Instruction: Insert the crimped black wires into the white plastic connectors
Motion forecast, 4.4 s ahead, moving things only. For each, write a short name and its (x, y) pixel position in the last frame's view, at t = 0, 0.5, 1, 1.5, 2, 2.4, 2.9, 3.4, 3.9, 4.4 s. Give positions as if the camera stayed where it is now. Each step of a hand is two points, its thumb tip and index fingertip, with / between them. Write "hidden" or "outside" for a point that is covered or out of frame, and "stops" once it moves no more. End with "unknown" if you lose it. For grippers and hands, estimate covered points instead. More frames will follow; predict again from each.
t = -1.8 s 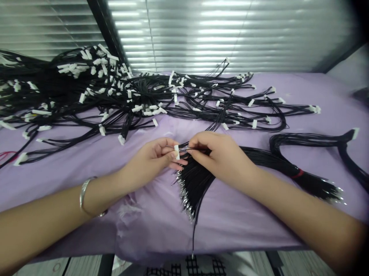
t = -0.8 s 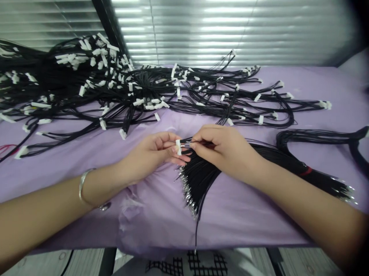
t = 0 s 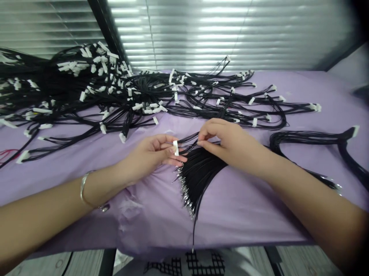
crimped black wire: (197, 144) (190, 147) (189, 145) (189, 147) (197, 131) (188, 142) stops
right hand: (199, 144)/(197, 143) (195, 146)/(192, 147) (192, 147)/(193, 152) (193, 149)/(194, 155) (198, 133)/(191, 136) (193, 145)/(188, 147) (192, 145)/(189, 148) stops

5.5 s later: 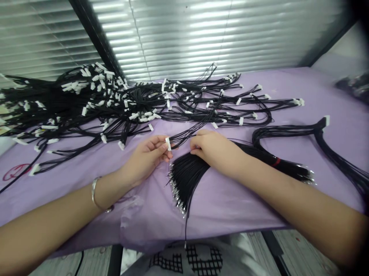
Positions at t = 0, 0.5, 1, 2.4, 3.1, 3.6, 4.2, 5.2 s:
crimped black wire: (190, 152) (177, 156) (178, 149) hidden hidden hidden hidden hidden
crimped black wire: hidden hidden hidden (178, 160) (176, 151) (181, 149) stops
right hand: (192, 150)/(193, 153) (181, 154)/(180, 158) (182, 147)/(181, 149) (181, 163)/(180, 163) (180, 152)/(180, 155) (185, 148)/(188, 155) stops

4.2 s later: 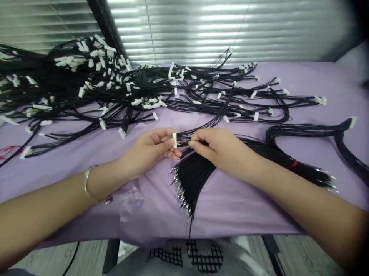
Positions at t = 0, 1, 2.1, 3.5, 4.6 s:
right hand: (192, 143)/(196, 152) (194, 144)/(196, 151) (190, 144)/(190, 148) (185, 143)/(187, 152) (192, 138)/(191, 142)

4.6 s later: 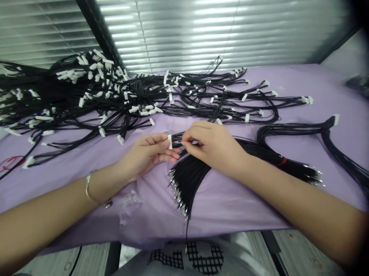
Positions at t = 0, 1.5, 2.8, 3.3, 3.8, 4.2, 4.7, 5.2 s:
left hand: (174, 143)/(179, 144) (166, 124)/(176, 136) (174, 145)/(175, 135) (174, 147)/(178, 138) (175, 146)/(179, 139) stops
right hand: (186, 141)/(185, 145) (193, 134)/(193, 137) (188, 147)/(183, 149) (191, 143)/(194, 150) (190, 143)/(194, 151) (190, 146)/(192, 153) (188, 145)/(188, 149) (186, 143)/(187, 149)

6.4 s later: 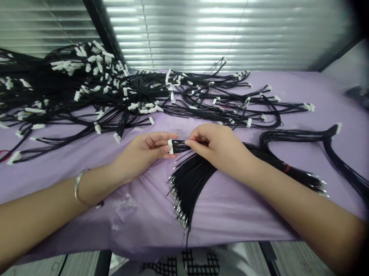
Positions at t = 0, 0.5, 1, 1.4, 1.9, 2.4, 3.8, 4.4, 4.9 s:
crimped black wire: (184, 142) (183, 144) (181, 146) (179, 150) (181, 146) (181, 147) (184, 145) (183, 143) (180, 147)
left hand: (177, 148)/(180, 138) (176, 150)/(172, 142) (176, 151)/(174, 145) (179, 153)/(175, 146) (177, 151)/(175, 146) (177, 151)/(175, 147) (176, 152)/(172, 140) (176, 152)/(173, 141) (176, 152)/(175, 142)
right hand: (189, 143)/(191, 148) (187, 145)/(191, 151) (184, 146)/(189, 153) (181, 149)/(185, 154) (186, 147)/(182, 151) (184, 147)/(185, 146) (188, 146)/(188, 151) (188, 144)/(188, 152) (185, 148)/(185, 154)

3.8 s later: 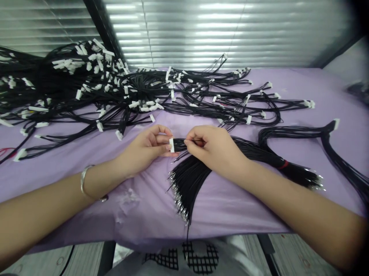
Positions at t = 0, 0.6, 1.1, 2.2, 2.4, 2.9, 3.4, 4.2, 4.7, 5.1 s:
crimped black wire: hidden hidden (181, 157) (186, 157) (184, 149) (187, 143) (186, 145) (184, 146) (181, 144) (180, 144)
left hand: (177, 148)/(172, 137) (177, 148)/(174, 137) (177, 148)/(176, 138) (176, 140)/(179, 137) (176, 141)/(180, 136) (176, 143)/(180, 138) (176, 142)/(179, 137) (177, 144)/(181, 140) stops
right hand: (188, 143)/(189, 148) (188, 141)/(188, 148) (185, 145)/(185, 150) (190, 152)/(189, 153) (188, 147)/(187, 149) (193, 145)/(195, 153) (193, 147)/(193, 155) (190, 146)/(190, 153) (185, 145)/(186, 151) (183, 145)/(185, 153)

